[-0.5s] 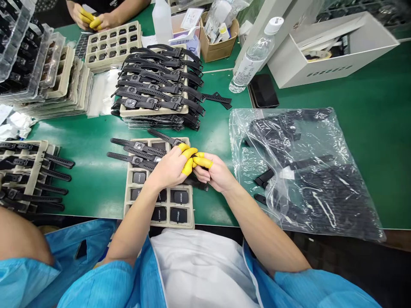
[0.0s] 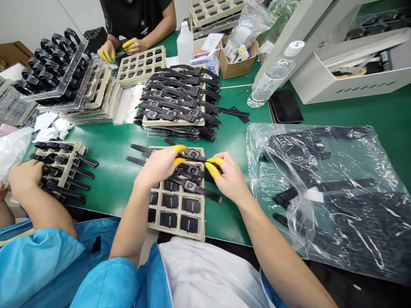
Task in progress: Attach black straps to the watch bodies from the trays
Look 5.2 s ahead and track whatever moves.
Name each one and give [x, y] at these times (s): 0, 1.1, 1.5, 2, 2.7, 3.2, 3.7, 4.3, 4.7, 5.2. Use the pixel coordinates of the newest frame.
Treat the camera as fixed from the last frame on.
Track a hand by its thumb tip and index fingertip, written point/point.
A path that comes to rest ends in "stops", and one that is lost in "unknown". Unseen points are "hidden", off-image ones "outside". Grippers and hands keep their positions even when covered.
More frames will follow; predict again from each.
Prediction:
black smartwatch: [192, 155] [173, 155] stops
black smartwatch: hidden hidden [144, 146] [180, 160] [201, 165] [201, 166] [202, 168] [166, 141] [200, 156] [206, 166]
bunch of black straps: [215, 174] hidden hidden [234, 171] [222, 162] [219, 163] [218, 163] [223, 170] [221, 165] [222, 165]
left hand: [179, 158]/[185, 149] [148, 151]/[149, 148] [141, 143]/[142, 144] [185, 166]/[186, 165] [198, 169]/[202, 166] [196, 170]/[200, 168] [197, 172]/[201, 168] [171, 144]/[164, 141] [210, 159]/[202, 157] [209, 172]/[210, 169]
right hand: [207, 166]/[206, 166] [197, 166]/[193, 163] [197, 165]/[194, 163] [202, 179]/[201, 170] [210, 165]/[214, 162] [210, 168]/[214, 165] [211, 170]/[215, 168] [220, 160]/[210, 160] [214, 164]/[212, 162] unknown

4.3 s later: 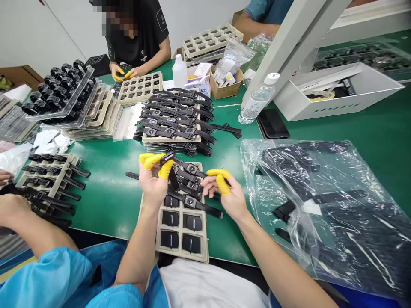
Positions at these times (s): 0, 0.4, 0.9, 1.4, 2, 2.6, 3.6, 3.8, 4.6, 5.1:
black smartwatch: [167, 158] [199, 172] [206, 181] [206, 181] [200, 176] [198, 179] [187, 164] [191, 169] [203, 176] [205, 180]
bunch of black straps: [222, 186] [220, 181] [220, 181] [221, 181] [235, 177] [251, 178] [217, 203] [215, 202] [217, 203] [216, 206]
left hand: [172, 161]/[164, 158] [209, 175]/[201, 173] [209, 187]/[210, 184] [208, 188]/[208, 186] [208, 180]/[201, 179] [210, 184]/[201, 179] [191, 168]/[190, 160] [195, 172]/[199, 161] [198, 181]/[210, 170] [198, 183]/[212, 173]

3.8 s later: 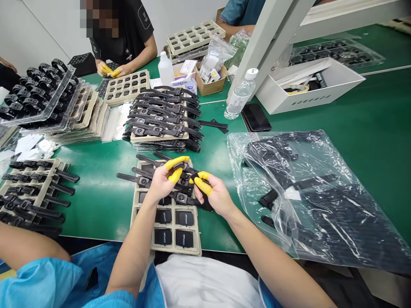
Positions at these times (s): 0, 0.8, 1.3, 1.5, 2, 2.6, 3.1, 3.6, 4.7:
black smartwatch: [179, 167] [191, 172] [193, 176] [191, 175] [192, 179] [190, 178] [165, 163] [194, 177] [192, 181]
bunch of black straps: [204, 197] [205, 198] [203, 200] [202, 199] [201, 201] [199, 200] [220, 166] [203, 200] [202, 201]
left hand: [183, 169]/[186, 159] [187, 178]/[197, 166] [187, 180]/[200, 169] [188, 179]/[199, 168] [191, 184]/[198, 172] [189, 183]/[195, 173] [173, 162]/[168, 160] [185, 182]/[201, 169] [194, 187]/[202, 174]
right hand: [195, 178]/[194, 183] [200, 174]/[201, 183] [196, 178]/[198, 186] [197, 176]/[200, 183] [194, 177]/[202, 190] [193, 177]/[196, 187] [225, 160]/[215, 164] [192, 184]/[195, 192] [196, 180]/[198, 187]

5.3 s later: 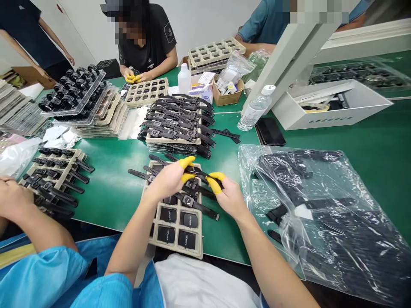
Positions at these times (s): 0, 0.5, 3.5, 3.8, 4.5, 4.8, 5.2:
black smartwatch: [192, 170] [155, 165] stops
black smartwatch: hidden [170, 199] [170, 199] [170, 199] [170, 199] [172, 198] [165, 175]
bunch of black straps: [218, 184] hidden [211, 211] [213, 213] [213, 211] [213, 210] [210, 189]
left hand: [188, 174]/[196, 161] [149, 163]/[151, 166] unknown
right hand: [207, 180]/[206, 180] [197, 186]/[192, 185] [208, 214]/[210, 209] [214, 216]/[211, 211] [211, 215]/[211, 213] [211, 215]/[211, 213] [204, 185]/[205, 187]

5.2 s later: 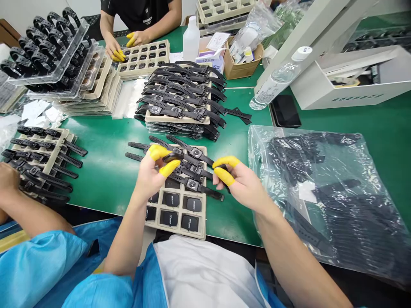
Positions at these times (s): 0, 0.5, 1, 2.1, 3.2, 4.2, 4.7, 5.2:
black smartwatch: [170, 158] [198, 165] [201, 166] [177, 152] [202, 167] [175, 169] [172, 183] [171, 181]
bunch of black straps: [220, 174] [213, 187] [217, 184] [210, 179] [211, 179] hidden hidden hidden
left hand: [177, 162]/[171, 157] [193, 170]/[208, 160] [196, 171]/[209, 158] [182, 152]/[179, 150] [197, 171]/[210, 160] [154, 170]/[159, 170] [157, 174]/[159, 175] [147, 185]/[151, 181]
right hand: [214, 170]/[213, 171] [202, 171]/[200, 178] [207, 165]/[204, 172] [202, 169]/[203, 180] [206, 168]/[208, 173] [197, 182]/[192, 185] [195, 193]/[195, 195] [261, 196]/[257, 195]

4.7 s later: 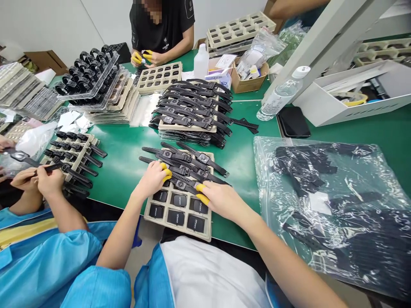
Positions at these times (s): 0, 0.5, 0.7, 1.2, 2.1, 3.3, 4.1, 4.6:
black smartwatch: [165, 179] [165, 179] [165, 179] [164, 179] [162, 181] [188, 151] [211, 166] [212, 165]
bundle of black perforated straps: hidden hidden hidden hidden [289, 151] [253, 170] [251, 163] [251, 163]
clear plastic bag of straps: [331, 205] [331, 205] [331, 205] [331, 205] [340, 207] [343, 204] stops
left hand: [167, 175]/[170, 176] [158, 185]/[161, 181] [161, 182]/[164, 178] [160, 182]/[161, 180] [161, 184]/[162, 183] [194, 153]/[186, 150] [203, 171]/[217, 162] [206, 172]/[220, 159]
right hand: [202, 194]/[202, 196] [269, 202]/[266, 201] [254, 203]/[250, 189] [230, 181]/[242, 165] [292, 160]/[292, 149] [270, 175]/[271, 172] [212, 169]/[210, 176] [216, 166]/[215, 172]

